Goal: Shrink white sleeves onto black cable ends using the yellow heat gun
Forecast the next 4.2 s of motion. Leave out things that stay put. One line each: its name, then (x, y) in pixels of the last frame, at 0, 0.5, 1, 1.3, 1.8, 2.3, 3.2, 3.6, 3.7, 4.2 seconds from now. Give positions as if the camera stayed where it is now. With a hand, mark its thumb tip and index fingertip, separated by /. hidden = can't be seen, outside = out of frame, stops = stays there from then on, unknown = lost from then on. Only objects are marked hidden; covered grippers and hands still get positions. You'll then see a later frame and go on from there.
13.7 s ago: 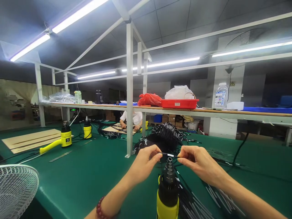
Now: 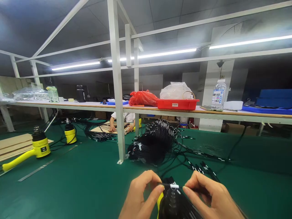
left hand: (161, 184)/(160, 190) (161, 179)/(161, 189) (162, 177)/(160, 193) (161, 180)/(160, 189) (159, 177)/(155, 197) (159, 181)/(159, 180) (162, 181)/(167, 183) (160, 180)/(158, 196) (161, 181)/(159, 195) (159, 175)/(154, 197)
right hand: (184, 182)/(189, 198) (183, 181)/(183, 196) (183, 184)/(184, 199) (183, 184)/(185, 198) (182, 183)/(186, 200) (182, 184)/(184, 197) (183, 184)/(186, 198) (183, 185)/(195, 208) stops

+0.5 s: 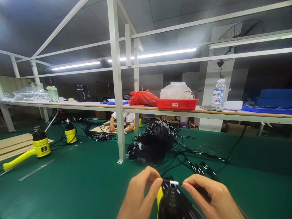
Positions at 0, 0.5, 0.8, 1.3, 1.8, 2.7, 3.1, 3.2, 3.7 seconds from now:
left hand: (161, 178)/(160, 188) (162, 176)/(160, 192) (161, 179)/(160, 188) (159, 176)/(154, 196) (159, 180)/(159, 179) (162, 180)/(167, 183) (160, 179)/(158, 195) (161, 180)/(159, 194) (159, 174)/(154, 196)
right hand: (182, 180)/(183, 195) (183, 183)/(184, 198) (183, 183)/(184, 197) (181, 182)/(185, 199) (182, 183)/(184, 196) (182, 183)/(185, 197) (182, 184)/(194, 207) stops

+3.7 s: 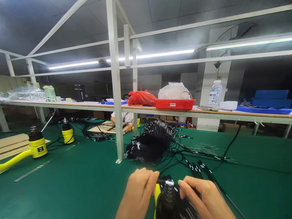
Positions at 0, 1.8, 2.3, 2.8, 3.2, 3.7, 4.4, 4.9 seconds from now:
black cable with white sleeve: hidden (190, 169) (182, 174) (172, 182) (170, 181) stops
left hand: (156, 172)/(151, 193) (145, 173)/(142, 183) unknown
right hand: (179, 178)/(187, 202) (195, 169)/(199, 181) unknown

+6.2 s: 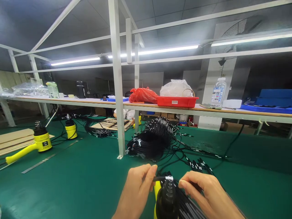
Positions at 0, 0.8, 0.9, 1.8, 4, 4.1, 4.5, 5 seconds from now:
black cable with white sleeve: (169, 178) (169, 180) (171, 176) (177, 187) hidden hidden hidden hidden
black cable with white sleeve: hidden hidden hidden hidden (175, 187) (175, 183) (172, 178) (171, 177)
left hand: (157, 165)/(150, 188) (157, 167)/(152, 186) (158, 167)/(156, 182) (147, 166)/(143, 175) (160, 182)/(156, 194) (159, 180)/(156, 191) (159, 174)/(157, 187) (159, 174)/(158, 183)
right hand: (183, 177)/(184, 195) (182, 180)/(185, 199) (182, 176)/(187, 194) (179, 185)/(181, 187) unknown

